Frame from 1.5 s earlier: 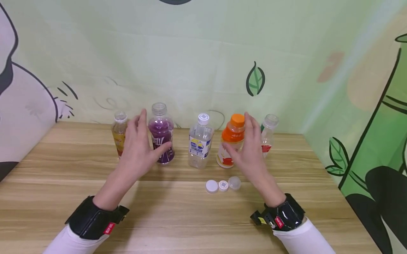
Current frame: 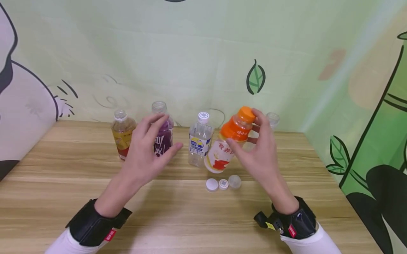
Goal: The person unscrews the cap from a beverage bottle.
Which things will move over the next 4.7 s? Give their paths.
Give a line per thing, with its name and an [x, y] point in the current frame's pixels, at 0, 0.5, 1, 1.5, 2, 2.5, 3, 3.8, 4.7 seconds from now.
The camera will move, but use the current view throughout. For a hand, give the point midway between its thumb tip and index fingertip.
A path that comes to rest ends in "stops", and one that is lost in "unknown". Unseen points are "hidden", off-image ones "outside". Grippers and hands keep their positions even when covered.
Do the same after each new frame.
orange and white labeled bottle: [228, 142] [215, 149] [205, 149] [204, 149] [203, 150] [201, 151] [200, 152] stops
orange bottle cap: [247, 114] [238, 123] [229, 129] [228, 131] [228, 132] [231, 139] [229, 140] [225, 142] [223, 145]
left hand: [176, 131] [192, 148] [197, 154] [195, 154] [195, 154] [193, 154] [191, 153] [188, 153] [187, 154]
right hand: [234, 125] [225, 133] [216, 140] [216, 140] [214, 138] [223, 135] [221, 139] [218, 142] [218, 142]

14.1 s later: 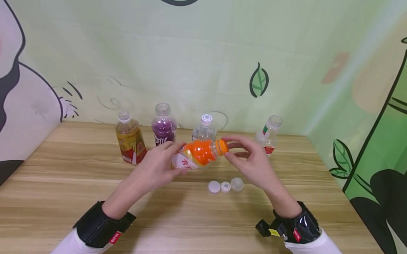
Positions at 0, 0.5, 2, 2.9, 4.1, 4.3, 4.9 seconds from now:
orange and white labeled bottle: [196, 154] [197, 154] [194, 149] [193, 147] [199, 156] [201, 157] [204, 158]
orange bottle cap: [223, 147] [223, 147] [238, 162] [245, 181] hidden hidden hidden
left hand: [186, 156] [186, 156] [184, 154] [185, 154] [195, 159] [197, 161] [199, 162]
right hand: [219, 145] [219, 145] [230, 160] [244, 178] [208, 151] [205, 153] [203, 156]

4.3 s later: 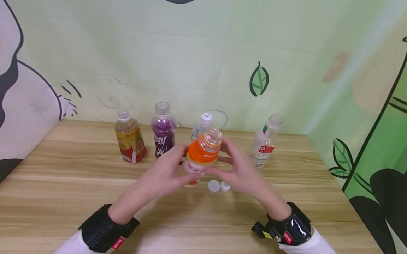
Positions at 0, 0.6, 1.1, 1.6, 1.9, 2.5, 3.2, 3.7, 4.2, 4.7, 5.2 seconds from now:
orange and white labeled bottle: [201, 156] [204, 157] [213, 151] [223, 148] [228, 145] [233, 143] stops
clear bottle with blue and yellow label: [202, 131] [202, 131] [202, 131] [202, 131] [202, 131] [202, 131] [202, 131] [202, 131] [202, 131] [202, 131] [209, 141]
left hand: [196, 160] [198, 161] [196, 157] [194, 156] [193, 157] [193, 157] [191, 157] [191, 155] [194, 145] [199, 136] [202, 135]
right hand: [205, 153] [203, 156] [211, 147] [220, 142] [226, 139] [230, 136] [231, 134] [236, 130] [239, 126] [236, 128] [232, 131]

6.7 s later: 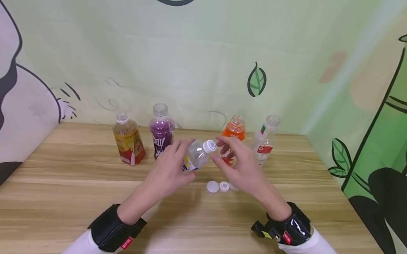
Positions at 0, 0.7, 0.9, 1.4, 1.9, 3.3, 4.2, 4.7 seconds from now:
white bottle cap with blue print: [210, 146] [214, 155] stops
left hand: [193, 155] [193, 159] [194, 161] [190, 162] stops
right hand: [210, 147] [207, 155] [208, 155] [210, 153] [212, 151] [210, 154] stops

